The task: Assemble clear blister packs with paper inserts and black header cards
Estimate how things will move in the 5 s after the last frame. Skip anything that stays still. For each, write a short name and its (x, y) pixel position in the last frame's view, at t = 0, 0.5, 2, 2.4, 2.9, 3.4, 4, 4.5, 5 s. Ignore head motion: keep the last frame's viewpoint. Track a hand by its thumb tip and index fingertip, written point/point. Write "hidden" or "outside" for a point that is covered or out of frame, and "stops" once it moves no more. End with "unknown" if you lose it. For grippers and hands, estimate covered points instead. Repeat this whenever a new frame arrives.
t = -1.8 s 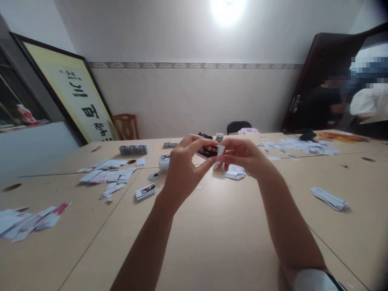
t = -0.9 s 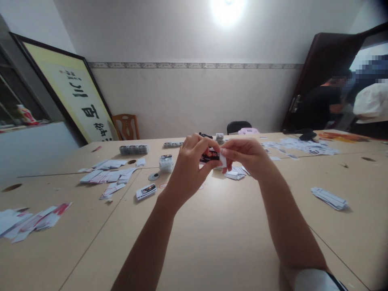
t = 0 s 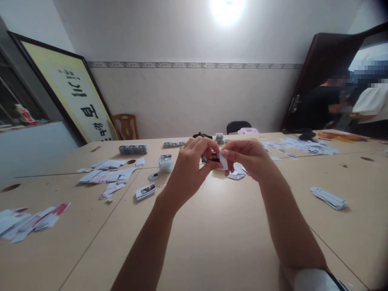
black printed label sticker: (212, 157) (212, 156) (213, 161) (212, 162) (212, 161) (213, 162) hidden hidden (196, 149)
white sticker backing paper: (224, 161) (223, 159) (221, 163) (221, 162) (221, 162) (223, 160) (223, 156) (223, 153) (215, 151)
left hand: (221, 160)/(218, 155) (222, 159)/(217, 153) (215, 151)/(215, 155) (212, 152)/(213, 156) (218, 152)/(214, 155) (207, 151)/(214, 156) (209, 151)/(214, 160) (215, 151)/(217, 163) (202, 145)/(192, 149)
right hand: (221, 152)/(220, 158) (221, 151)/(221, 156) (218, 152)/(220, 157) (218, 153)/(221, 158) (218, 151)/(221, 157) (218, 149)/(222, 154) (218, 146)/(221, 151) stops

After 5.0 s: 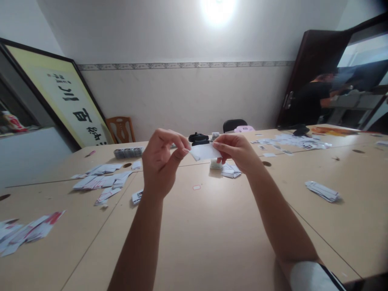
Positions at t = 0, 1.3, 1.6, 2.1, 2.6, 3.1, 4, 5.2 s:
black printed label sticker: (186, 150) (186, 147) (195, 151) (200, 160) (200, 154) (205, 153) (226, 136) (218, 141)
white sticker backing paper: (206, 152) (247, 167) stops
left hand: (191, 147)/(182, 151) (193, 154)/(198, 136) (200, 159)/(206, 141) (201, 160)/(209, 147) (200, 156)/(206, 142) (205, 155)/(208, 142) (192, 146)/(192, 135) (157, 137)/(149, 126)
right hand: (211, 144)/(214, 148) (243, 160)/(245, 161) (250, 160)/(253, 161) (201, 159)/(208, 147) (199, 155)/(208, 148) (205, 153)/(209, 148) (223, 139)/(225, 134) (219, 159)/(220, 142)

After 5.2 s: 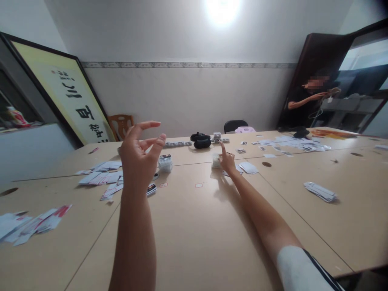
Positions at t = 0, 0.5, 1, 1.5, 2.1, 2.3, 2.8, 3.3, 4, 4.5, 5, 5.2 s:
black printed label sticker: (221, 141) (205, 116) (216, 113) (219, 110) (217, 114) (214, 116) (218, 115) (212, 117) (207, 126) (208, 125) (205, 126) (201, 129)
clear plastic box of fishing lures: (217, 158) (198, 154) (198, 160) (205, 155) (199, 146) (203, 141) (201, 144) (201, 143) (202, 143) (205, 143) (200, 145) (197, 148)
left hand: (167, 136)/(160, 125) (187, 147)/(182, 137) (190, 148)/(190, 151) (193, 154)/(193, 156) (205, 153)/(196, 139) (203, 148)/(204, 141) (198, 148)/(201, 143) (200, 148)/(202, 143) (165, 138)/(170, 137) (165, 142)/(170, 144) (174, 139)/(176, 136) (187, 142)/(185, 137)
right hand: (221, 158)/(222, 142) (202, 143)/(206, 116) (211, 154)/(216, 114) (210, 148)/(222, 110) (206, 145)/(216, 114) (203, 143)/(214, 114) (201, 139)/(219, 115) (200, 138)/(216, 115) (210, 131)/(206, 131) (213, 131)/(210, 130) (209, 134)/(209, 132) (205, 136)/(206, 133)

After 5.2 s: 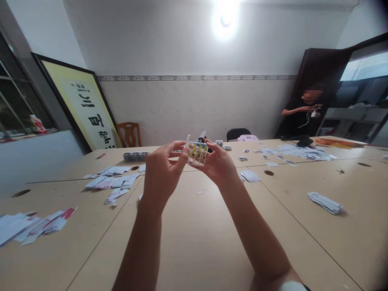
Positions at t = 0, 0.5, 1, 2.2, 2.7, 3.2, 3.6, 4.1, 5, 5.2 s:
black printed label sticker: (202, 137) (207, 135) (205, 130) (210, 121) (202, 147) (206, 150) (209, 151) (211, 157) stops
clear plastic box of fishing lures: (197, 154) (200, 150) (194, 151) (188, 150) (190, 149) (198, 155) (203, 157) (205, 162) stops
left hand: (188, 148)/(187, 144) (207, 156)/(203, 150) (191, 153)/(186, 142) (188, 151)/(180, 152) (190, 149)/(184, 143) (199, 145)/(194, 141) (201, 147)/(198, 144) (204, 153)/(199, 149) (204, 155)/(199, 152) (205, 155)/(200, 153)
right hand: (206, 143)/(206, 141) (209, 139)/(209, 139) (199, 150)/(206, 128) (201, 151)/(211, 124) (204, 146)/(207, 147) (195, 150)/(207, 150) (200, 150)/(212, 151) (203, 158)/(217, 158) (204, 158)/(217, 160) (203, 158)/(218, 161)

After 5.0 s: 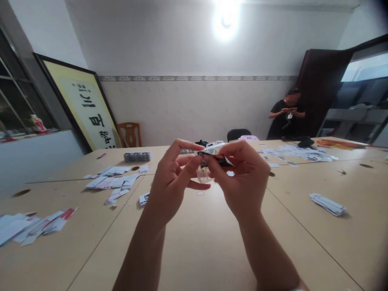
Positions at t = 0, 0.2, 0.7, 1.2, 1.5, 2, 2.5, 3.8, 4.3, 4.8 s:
black printed label sticker: (215, 159) (215, 159) (215, 159) (214, 159) (214, 158) (211, 156) (213, 155) (207, 153) stops
right hand: (206, 159)/(220, 162) (206, 159)/(220, 162) (206, 159)/(220, 162) (206, 157)/(220, 161) (205, 157)/(220, 160) (204, 155)/(216, 157) (205, 154)/(217, 156) (210, 149)/(212, 154) (212, 149)/(215, 154) (216, 148)/(223, 154)

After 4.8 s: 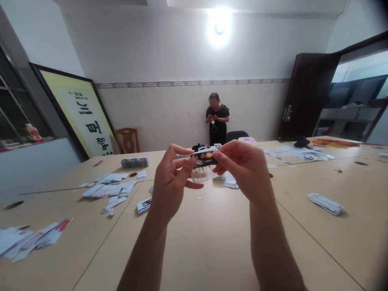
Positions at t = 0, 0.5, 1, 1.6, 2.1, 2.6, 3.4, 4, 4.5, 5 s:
black printed label sticker: (204, 158) (205, 159) (205, 158) (205, 160) (201, 155) (200, 155) (197, 159) stops
clear plastic box of fishing lures: (204, 165) (205, 167) (205, 166) (206, 168) (203, 162) (201, 159) (197, 163) (196, 164) (194, 165) (194, 162)
left hand: (202, 157)/(191, 158) (203, 159)/(193, 159) (202, 162)/(193, 161) (195, 160)/(191, 159) (205, 169)/(189, 155) stops
right hand: (210, 154)/(217, 158) (214, 151)/(219, 158) (213, 152)/(220, 157) (215, 153)/(220, 155) (215, 145)/(215, 147) (195, 164)/(206, 163) (198, 163)/(204, 172) (201, 165)/(207, 172) (198, 162)/(206, 169) (199, 161)/(203, 169)

